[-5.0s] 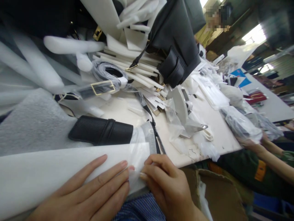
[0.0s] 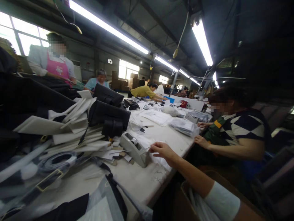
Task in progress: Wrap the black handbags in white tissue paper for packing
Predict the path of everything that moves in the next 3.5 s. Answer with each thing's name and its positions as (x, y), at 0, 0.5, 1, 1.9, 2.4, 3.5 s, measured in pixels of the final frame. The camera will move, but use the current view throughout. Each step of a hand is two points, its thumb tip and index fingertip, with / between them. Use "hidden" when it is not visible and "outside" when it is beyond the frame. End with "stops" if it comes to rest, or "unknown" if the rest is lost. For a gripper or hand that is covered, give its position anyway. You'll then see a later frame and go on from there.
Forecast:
piece of clear tape: (148, 149) (151, 155) (138, 171) outside outside outside
right hand: (150, 145)/(151, 150) (151, 152)/(152, 157) (141, 197)/(138, 204) outside outside/(102, 201) outside

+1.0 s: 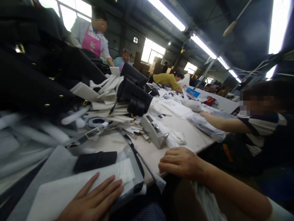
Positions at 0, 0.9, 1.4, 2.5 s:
black handbag with white padding: (85, 181) (80, 187) (85, 182) (81, 186)
piece of clear tape: (156, 149) (119, 177) (120, 171) (121, 171)
left hand: (101, 201)/(123, 188) (106, 198)/(121, 190) (104, 193)/(122, 190) (96, 207)/(123, 187)
right hand: (162, 168)/(158, 172) (123, 183)/(125, 174) (120, 178)/(126, 161) (126, 206)/(122, 180)

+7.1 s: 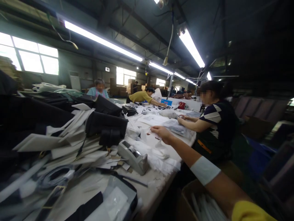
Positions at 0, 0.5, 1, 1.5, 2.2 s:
black handbag with white padding: hidden outside outside outside (39, 211)
white tissue paper strip: (157, 140) outside outside outside outside
right hand: (150, 128)/(150, 132) outside outside outside outside/(85, 203)

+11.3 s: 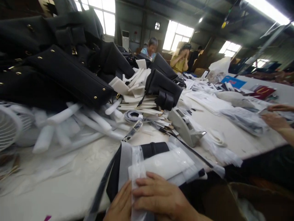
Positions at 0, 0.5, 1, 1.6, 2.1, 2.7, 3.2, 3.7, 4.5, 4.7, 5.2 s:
black handbag with white padding: (154, 169) (159, 172) (159, 178) (158, 176) (158, 183) (156, 179) (155, 182) (155, 180) (154, 181) (154, 177) (154, 177)
white tissue paper strip: (138, 175) (152, 201) (145, 197) (143, 201) (148, 211) (144, 185) (148, 203) (144, 204) (146, 202) (141, 182) (140, 176)
left hand: (131, 205)/(138, 189) (140, 201)/(143, 187) (139, 202)/(150, 187) (138, 201)/(149, 187) (143, 210)/(147, 189) (139, 204)/(146, 189) (137, 203)/(141, 185) (132, 201)/(141, 185) (138, 202)/(141, 189) (139, 202)/(142, 190) (145, 212)/(144, 195)
right hand: (148, 212)/(135, 208) (157, 206)/(145, 210) (154, 220)/(153, 204) outside outside/(167, 218) (158, 212)/(156, 213) outside outside outside (146, 212)/(142, 201) (145, 202)/(143, 195)

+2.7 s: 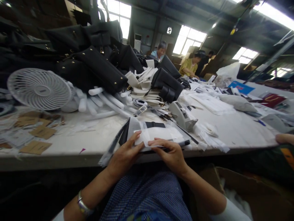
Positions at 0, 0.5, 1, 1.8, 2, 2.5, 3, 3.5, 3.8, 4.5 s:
white tissue paper strip: (145, 138) (146, 148) (144, 148) (145, 146) (143, 137) (142, 133) (144, 131) stops
left hand: (140, 152)/(145, 143) (138, 153)/(142, 138) (135, 152)/(142, 139) (139, 151)/(142, 142) (140, 151)/(143, 143) (143, 152)/(144, 143) (139, 151)/(146, 141) (138, 148)/(145, 143) (137, 148)/(142, 143) (135, 147)/(141, 144)
right hand: (152, 148)/(150, 147) (150, 159)/(146, 160) (149, 163)/(143, 163) (154, 154)/(148, 151) (144, 151)/(142, 144) (144, 148)/(143, 145) (145, 146)/(145, 144) (147, 145)/(146, 143) (147, 143)/(146, 142) (148, 141)/(147, 141)

